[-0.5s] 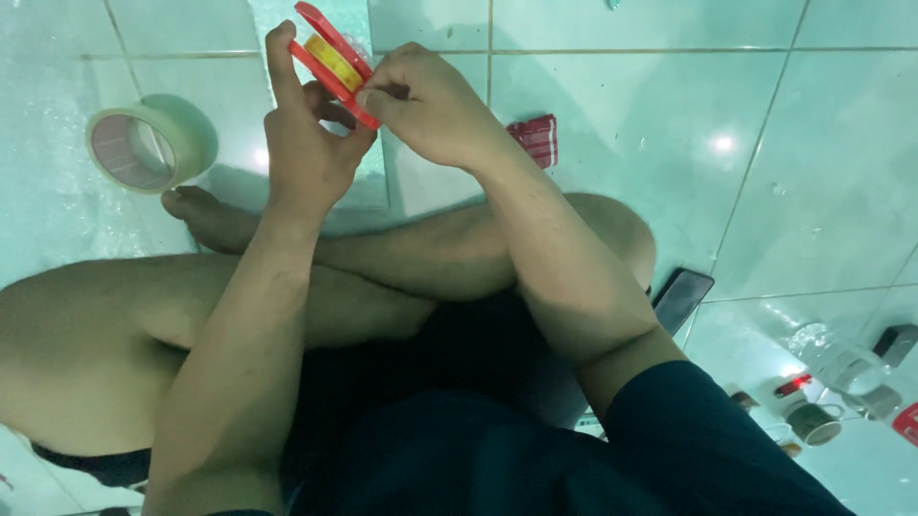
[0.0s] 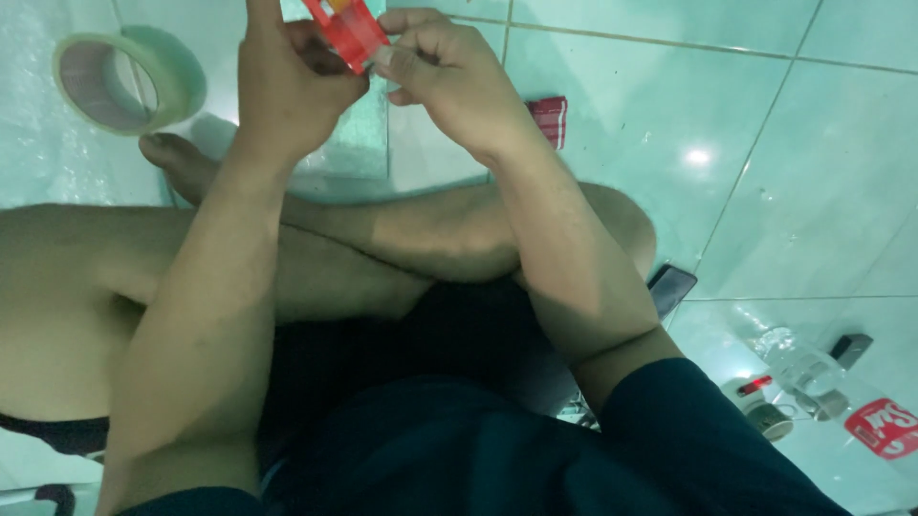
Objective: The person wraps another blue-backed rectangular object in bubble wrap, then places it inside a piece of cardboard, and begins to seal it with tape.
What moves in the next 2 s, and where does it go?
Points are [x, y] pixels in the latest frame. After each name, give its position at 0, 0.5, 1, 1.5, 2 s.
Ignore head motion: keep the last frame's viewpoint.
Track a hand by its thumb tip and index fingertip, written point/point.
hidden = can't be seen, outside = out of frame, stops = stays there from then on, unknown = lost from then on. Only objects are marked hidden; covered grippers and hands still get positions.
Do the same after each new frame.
red tape dispenser with yellow core: [341, 20] [355, 19] [370, 40] [339, 14] outside
left hand: [367, 76]/outside [368, 66]/[369, 46] [369, 80]/[379, 39] [358, 19]/outside [398, 40]/outside
right hand: [380, 55]/[390, 81] [381, 44]/[385, 75] [388, 48]/[397, 76] [394, 57]/[388, 67] [437, 25]/outside

